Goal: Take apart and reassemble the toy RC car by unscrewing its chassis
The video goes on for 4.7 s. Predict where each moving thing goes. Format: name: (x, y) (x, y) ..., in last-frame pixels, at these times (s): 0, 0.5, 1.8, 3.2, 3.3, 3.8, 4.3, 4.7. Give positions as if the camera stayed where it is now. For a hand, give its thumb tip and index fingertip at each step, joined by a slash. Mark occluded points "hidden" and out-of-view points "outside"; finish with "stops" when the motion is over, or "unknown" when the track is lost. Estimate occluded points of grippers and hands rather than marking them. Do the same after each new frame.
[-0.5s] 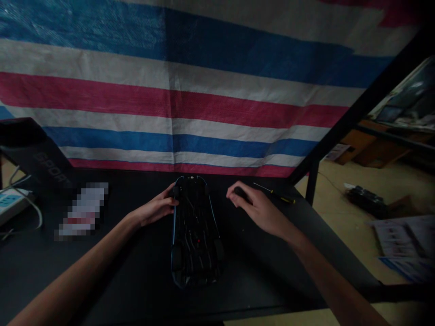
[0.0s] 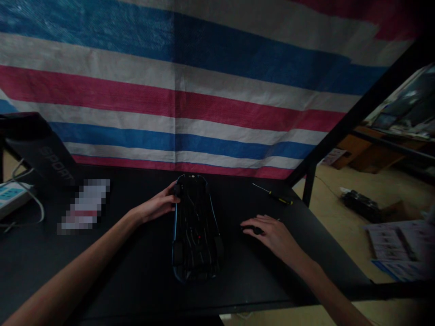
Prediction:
black-handled screwdriver: (261, 228) (259, 229) (186, 191) (184, 198) (184, 200) (188, 201) (187, 197) (187, 197)
right hand: (248, 232)/(242, 228) (256, 233)/(243, 234) (179, 195)/(177, 197) (175, 201)/(173, 199) (173, 202)/(173, 199) (179, 199)/(170, 197) (178, 199)/(175, 196) (179, 199)/(176, 194)

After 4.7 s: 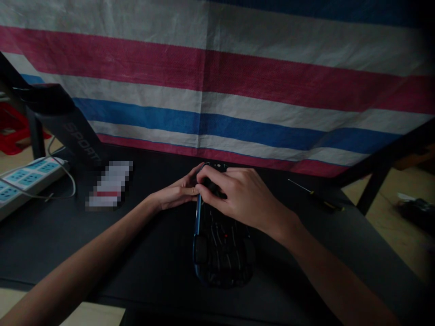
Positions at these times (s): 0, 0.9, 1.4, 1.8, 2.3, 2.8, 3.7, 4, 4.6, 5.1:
black-handled screwdriver: (211, 188) (213, 188) (213, 188) (213, 191) (214, 191) (215, 189) (210, 189) (216, 183) (246, 203) (248, 209)
left hand: (203, 193)/(206, 165) (204, 192)/(207, 165) (203, 192)/(205, 165) (203, 192)/(205, 165) (203, 192)/(206, 165) (204, 192)/(205, 165) (202, 191)/(205, 166) (203, 189)/(208, 166) (204, 184)/(205, 164) (203, 182)/(203, 161)
right hand: (202, 189)/(198, 183) (207, 190)/(198, 185) (202, 191)/(203, 187) (204, 189)/(205, 189) (204, 190)/(205, 188) (208, 186)/(208, 184) (198, 188)/(197, 183) (202, 171)/(210, 176) (240, 196)/(239, 195) (242, 191)/(241, 190)

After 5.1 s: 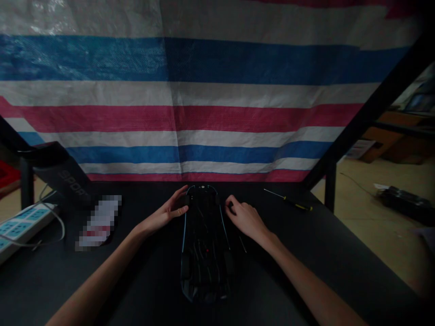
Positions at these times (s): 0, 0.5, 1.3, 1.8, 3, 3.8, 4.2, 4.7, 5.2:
left hand: (188, 207)/(188, 186) (182, 206)/(188, 204) stops

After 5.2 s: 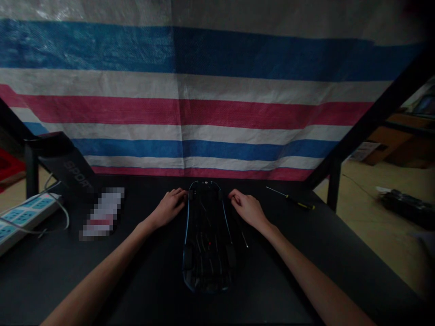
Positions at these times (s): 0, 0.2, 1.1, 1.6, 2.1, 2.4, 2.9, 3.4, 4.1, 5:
black-handled screwdriver: (237, 220) (237, 220) (237, 220) (237, 220) (237, 220) (237, 220) (237, 220) (237, 220) (238, 218) (244, 194)
left hand: (185, 202)/(189, 200) (185, 202)/(190, 200) (186, 202)/(189, 201) (186, 202)/(190, 200) (186, 202)/(189, 200) (187, 202)/(189, 201) (189, 199)/(189, 203) (187, 192)/(191, 192) (197, 203)/(196, 182) (195, 203)/(194, 183)
right hand: (233, 201)/(229, 200) (233, 201)/(229, 200) (234, 201)/(230, 200) (234, 201)/(229, 200) (234, 201)/(230, 200) (234, 201)/(231, 201) (235, 202)/(232, 202) (237, 195)/(232, 202) (229, 208)/(229, 203) (244, 193)/(242, 187)

